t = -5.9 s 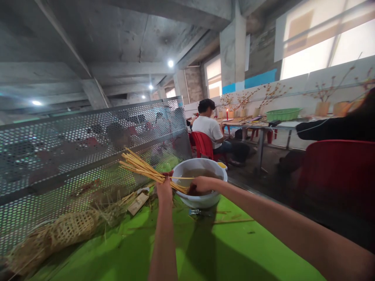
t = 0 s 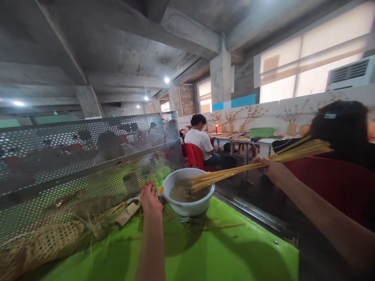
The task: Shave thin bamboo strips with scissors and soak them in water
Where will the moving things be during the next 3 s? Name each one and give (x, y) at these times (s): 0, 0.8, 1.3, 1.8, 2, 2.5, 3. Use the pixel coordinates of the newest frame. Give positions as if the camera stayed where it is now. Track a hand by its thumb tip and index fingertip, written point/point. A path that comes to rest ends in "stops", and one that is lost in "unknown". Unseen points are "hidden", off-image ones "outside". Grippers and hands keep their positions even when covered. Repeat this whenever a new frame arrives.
bundle of thin bamboo strips: hidden hidden hidden (187, 223) (155, 251) outside outside
left hand: (151, 184)/(149, 182) (147, 212)/(143, 208) (151, 265)/(144, 251) (137, 275)/(143, 268) (112, 280)/outside outside outside

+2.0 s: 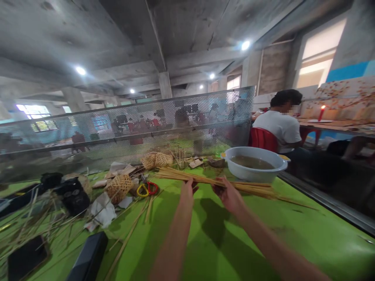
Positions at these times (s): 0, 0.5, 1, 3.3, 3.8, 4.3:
bundle of thin bamboo strips: (214, 182) (206, 194) (207, 197) (203, 191) stops
single thin bamboo strip: hidden hidden hidden hidden (193, 183) (192, 194)
left hand: (193, 177)/(192, 178) (186, 182)/(185, 184) (163, 183)/(161, 186) unknown
right hand: (221, 176)/(219, 179) (210, 198)/(208, 202) (213, 201)/(212, 200) (126, 208)/(128, 203) unknown

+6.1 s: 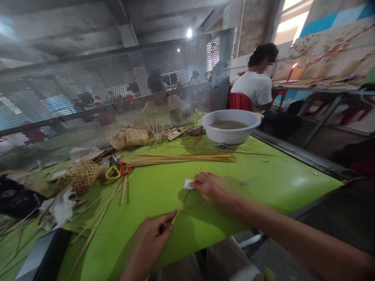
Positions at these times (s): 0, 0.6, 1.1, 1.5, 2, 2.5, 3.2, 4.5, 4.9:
single thin bamboo strip: (185, 198) (184, 198) (185, 196) (185, 196) (185, 196) (184, 196) (185, 196) (171, 215) (172, 214)
small white paper piece: (190, 184) (189, 186) (196, 169) (188, 185) (188, 184) (191, 178) (194, 171) (183, 180) (183, 186)
left hand: (170, 225)/(177, 212) (170, 224)/(177, 213) (171, 224)/(177, 213) (171, 224)/(178, 213) (171, 224)/(178, 213) (171, 224)/(177, 213) (170, 224)/(177, 213) (158, 240)/(164, 231) (159, 238)/(165, 230)
right hand: (197, 186)/(192, 187) (197, 189)/(191, 189) (204, 173)/(197, 175) (197, 183)/(189, 184) (196, 187)/(189, 188) (198, 181)/(190, 183) (203, 173)/(195, 174) (190, 184)/(186, 186) (191, 184)/(185, 186)

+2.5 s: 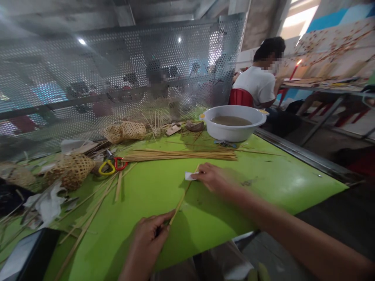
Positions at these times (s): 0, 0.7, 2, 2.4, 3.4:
single thin bamboo strip: (183, 195) (184, 195) (169, 215) stops
small white paper piece: (191, 176) (194, 169) (182, 179) (182, 184) (179, 189)
left hand: (169, 225)/(176, 214) (168, 225)/(175, 213) (154, 242)/(161, 232) stops
right hand: (198, 180)/(189, 181) (204, 171)/(194, 172) (190, 183)/(185, 184) (191, 183)/(185, 185) (188, 186)/(182, 189)

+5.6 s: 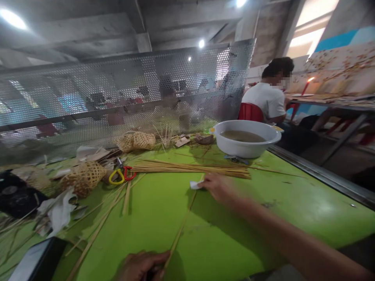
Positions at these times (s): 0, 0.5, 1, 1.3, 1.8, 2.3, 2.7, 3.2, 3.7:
small white paper piece: (196, 185) (191, 196) (191, 195) (191, 194) (185, 218) (187, 208) (177, 217) (174, 224) (179, 201)
right hand: (205, 186)/(198, 187) (201, 197)/(193, 199) (200, 199)/(193, 201) (200, 199)/(193, 201) (196, 213)/(188, 217) (195, 211)/(190, 214) (187, 216)/(184, 220) (184, 225)/(177, 226) (194, 205)/(179, 203)

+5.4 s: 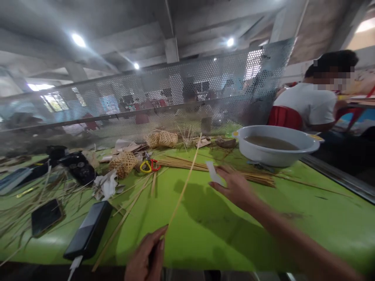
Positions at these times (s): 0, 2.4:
single thin bamboo strip: (186, 183) (168, 158)
small white paper piece: (215, 175) (188, 190)
scissors with red and yellow handles: (149, 165) (178, 155)
left hand: (163, 244)/(167, 231) (170, 157)/(172, 160)
right hand: (212, 182)/(211, 172) (188, 146)/(186, 151)

